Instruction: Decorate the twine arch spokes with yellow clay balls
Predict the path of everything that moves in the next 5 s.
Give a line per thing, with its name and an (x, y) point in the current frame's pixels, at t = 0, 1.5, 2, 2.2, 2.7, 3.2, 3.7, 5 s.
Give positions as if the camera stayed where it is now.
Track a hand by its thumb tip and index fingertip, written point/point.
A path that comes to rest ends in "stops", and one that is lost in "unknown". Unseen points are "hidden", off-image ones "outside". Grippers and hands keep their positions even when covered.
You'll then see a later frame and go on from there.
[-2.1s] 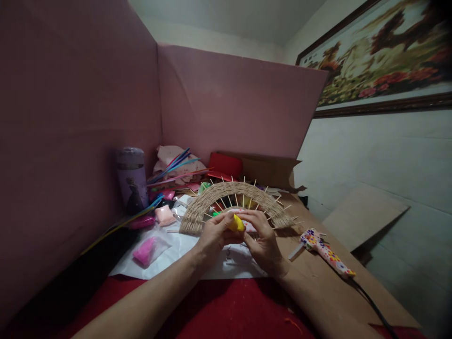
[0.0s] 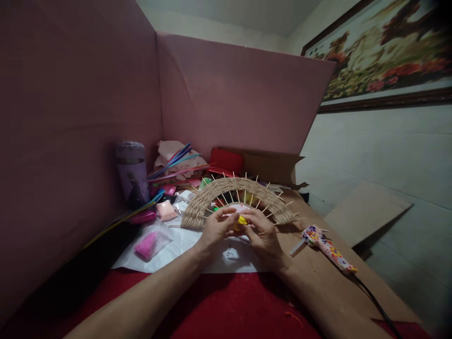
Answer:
yellow clay lump: (242, 221) (257, 206) (251, 208) (239, 219) (236, 217) (232, 221) (232, 218) (236, 217)
left hand: (239, 213)/(237, 211) (226, 206)/(242, 213) (228, 203)/(244, 212) (241, 214)/(244, 214) (241, 217)/(244, 212) (238, 212)/(240, 214) (243, 218)/(245, 210) (241, 222)/(240, 203)
right hand: (241, 223)/(235, 219) (260, 210)/(258, 207) (252, 213)/(251, 211) (242, 221)/(241, 215) (244, 220)/(241, 217) (237, 226)/(238, 215) (240, 225)/(236, 220) (244, 231)/(231, 222)

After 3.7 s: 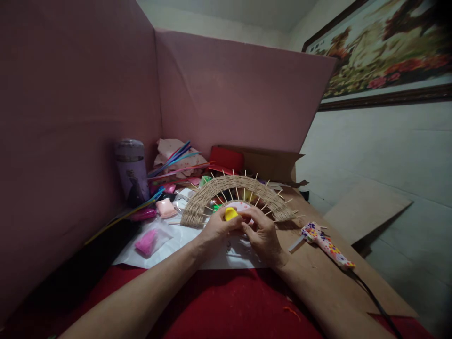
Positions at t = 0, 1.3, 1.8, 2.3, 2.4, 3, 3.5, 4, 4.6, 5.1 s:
yellow clay lump: (231, 215) (235, 214) (239, 213) (231, 210) (224, 204) (223, 204) (229, 208) (231, 211) hidden hidden
left hand: (242, 215)/(244, 208) (240, 219)/(239, 201) (236, 214)/(240, 206) (232, 210)/(234, 205) (227, 206)/(228, 201) (227, 204)/(227, 198) (233, 209)/(234, 202) (233, 213)/(239, 204) (239, 216)/(241, 223) (238, 223)/(242, 224)
right hand: (239, 222)/(236, 218) (243, 228)/(231, 219) (244, 231)/(229, 224) (246, 229)/(234, 216) (247, 227)/(236, 217) (247, 226)/(243, 218) (247, 220)/(243, 214) (245, 216)/(246, 222) (243, 217)/(243, 223) (239, 221)/(240, 226)

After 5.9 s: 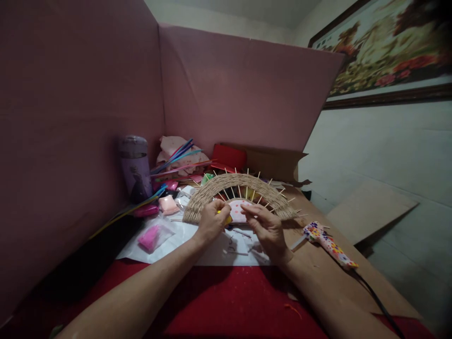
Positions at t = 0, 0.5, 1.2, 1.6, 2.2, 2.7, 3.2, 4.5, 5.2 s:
left hand: (231, 207)/(230, 213) (237, 205)/(235, 210) (237, 206)/(233, 213) (235, 209)/(238, 207) (233, 205)/(237, 204) (230, 202)/(233, 208) (231, 203)/(234, 207) (235, 204)/(237, 205) (232, 202)/(232, 208)
right hand: (247, 216)/(240, 208) (250, 220)/(235, 204) (252, 220)/(236, 203) (250, 218)/(236, 202) (250, 219)/(234, 205) stops

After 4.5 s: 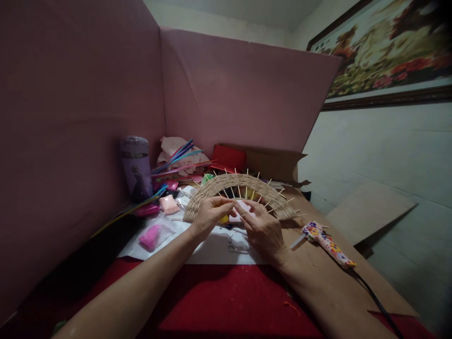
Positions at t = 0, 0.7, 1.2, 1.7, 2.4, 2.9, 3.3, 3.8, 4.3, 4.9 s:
yellow clay lump: (224, 219) (224, 220) (221, 219) (225, 220) (229, 232) (226, 226) stops
left hand: (235, 204)/(237, 205) (232, 202)/(232, 208) (231, 205)/(233, 208) (233, 207)/(232, 213) (247, 215)/(237, 219) (240, 210)/(239, 215) (243, 214)/(242, 218) (243, 214)/(244, 216) (244, 215)/(246, 216) (242, 213)/(242, 214)
right hand: (245, 218)/(233, 201) (244, 219)/(232, 203) (243, 219)/(232, 206) (243, 217)/(235, 204) (249, 210)/(247, 221) (246, 212)/(244, 217) (243, 215)/(239, 219) (244, 214)/(241, 218) (245, 213)/(238, 214) (245, 215)/(242, 214)

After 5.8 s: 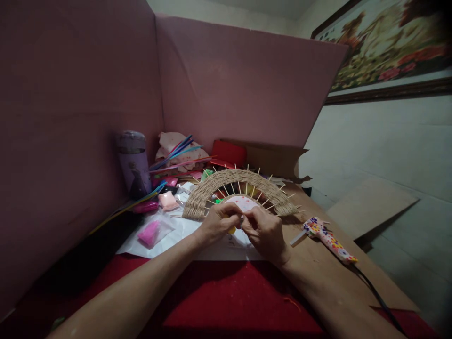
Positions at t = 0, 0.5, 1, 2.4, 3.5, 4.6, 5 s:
yellow clay lump: (232, 229) (229, 224) (229, 225) (228, 224) (225, 218) (236, 213) (238, 213)
left hand: (242, 217)/(244, 219) (241, 208)/(242, 210) (241, 209)/(241, 210) (240, 211)/(244, 212) (233, 203)/(238, 203) (240, 212)/(241, 202) (242, 207)/(245, 203)
right hand: (246, 216)/(244, 219) (251, 211)/(250, 217) (246, 215)/(242, 215) (247, 215)/(245, 208) (248, 213)/(247, 212) (238, 219)/(238, 208) (241, 215)/(238, 211)

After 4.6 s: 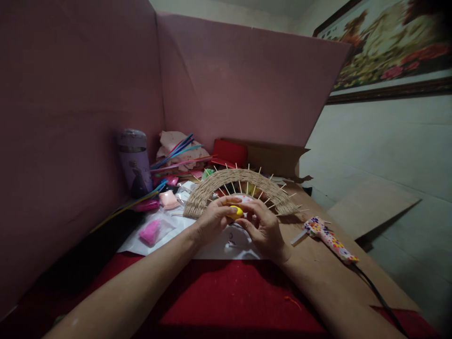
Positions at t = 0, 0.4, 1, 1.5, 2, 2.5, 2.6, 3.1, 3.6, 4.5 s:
yellow clay lump: (237, 212) (239, 212) (234, 209) (234, 210) (233, 217) (235, 215) (235, 214) (233, 217) (233, 218) (226, 217)
left hand: (241, 211)/(242, 201) (243, 206)/(246, 202) (242, 206)/(240, 204) (243, 209)/(240, 209) (244, 209)/(242, 212) (242, 212)/(240, 212) (241, 213)/(239, 212) stops
right hand: (239, 218)/(239, 207) (242, 214)/(239, 210) (241, 215)/(240, 207) (241, 216)/(238, 207) (242, 215)/(239, 211) (241, 215)/(239, 213) (240, 217)/(238, 213) (241, 216)/(239, 215) (240, 217)/(238, 215) (249, 204)/(247, 201)

